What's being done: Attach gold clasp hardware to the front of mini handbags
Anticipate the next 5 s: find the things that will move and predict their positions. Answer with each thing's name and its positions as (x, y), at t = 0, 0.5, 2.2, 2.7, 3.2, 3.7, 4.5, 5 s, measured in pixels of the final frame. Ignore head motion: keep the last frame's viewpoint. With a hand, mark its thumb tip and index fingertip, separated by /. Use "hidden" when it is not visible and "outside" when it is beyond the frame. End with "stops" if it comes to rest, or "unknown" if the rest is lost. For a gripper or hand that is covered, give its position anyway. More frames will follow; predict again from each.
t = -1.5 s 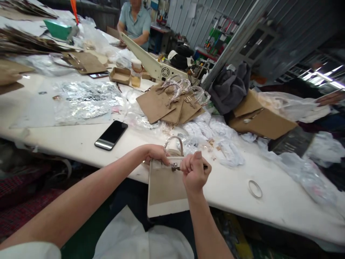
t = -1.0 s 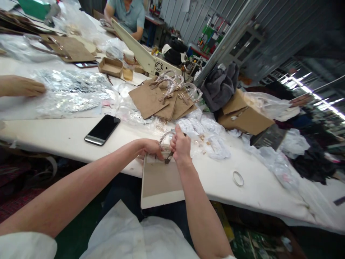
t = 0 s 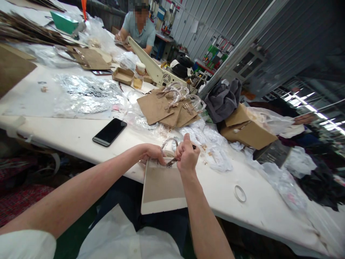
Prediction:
beige mini handbag panel with handle: (163, 184) (161, 185) (171, 164) (176, 162) (180, 180) (177, 211) (168, 187) (170, 192)
slim dark metal hand tool: (181, 157) (180, 162) (215, 175) stops
left hand: (167, 166)/(168, 163) (165, 167)/(166, 164) (161, 169)/(163, 165) (160, 169)/(163, 164) (174, 180)/(168, 174) (165, 189)/(159, 186) (155, 162)/(153, 160) (157, 166)/(154, 165)
right hand: (188, 131)/(186, 150) (186, 144)/(183, 162) (195, 165)/(183, 155) unknown

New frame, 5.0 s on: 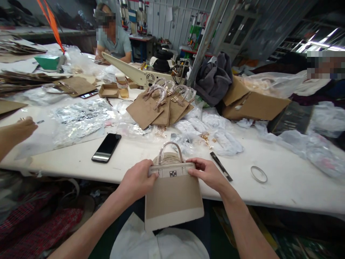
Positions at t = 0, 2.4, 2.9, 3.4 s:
beige mini handbag panel with handle: (173, 194) (177, 176) (175, 181) (172, 190)

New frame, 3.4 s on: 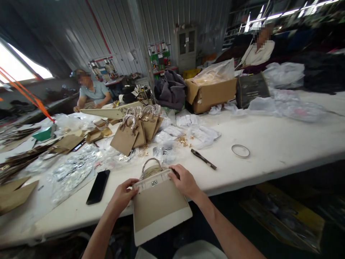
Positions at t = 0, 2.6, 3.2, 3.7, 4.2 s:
beige mini handbag panel with handle: (159, 204) (163, 192) (158, 193) (142, 184) (156, 201)

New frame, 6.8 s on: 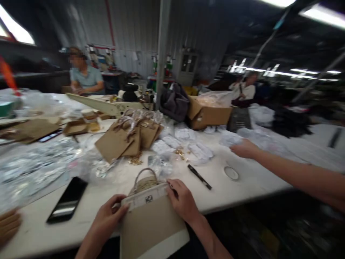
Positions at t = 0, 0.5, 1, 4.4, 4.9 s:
beige mini handbag panel with handle: (153, 223) (156, 217) (157, 213) (154, 216) (154, 216)
right hand: (173, 190)/(169, 182) (195, 162)/(192, 157) (171, 177)/(173, 174) unknown

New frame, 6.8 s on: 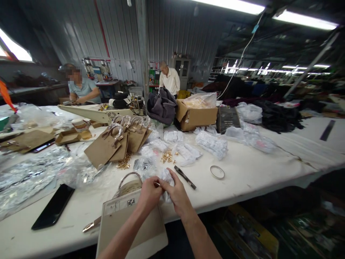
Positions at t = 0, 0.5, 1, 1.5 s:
small white packet of clasp hardware: (164, 183) (170, 190) (172, 186) (173, 184)
left hand: (166, 184)/(165, 187) (164, 180)/(160, 181) (162, 176)/(158, 176) (167, 180)/(163, 181)
right hand: (162, 177)/(166, 169) (171, 180)/(169, 174) (184, 182)/(179, 176) (187, 174)/(179, 173)

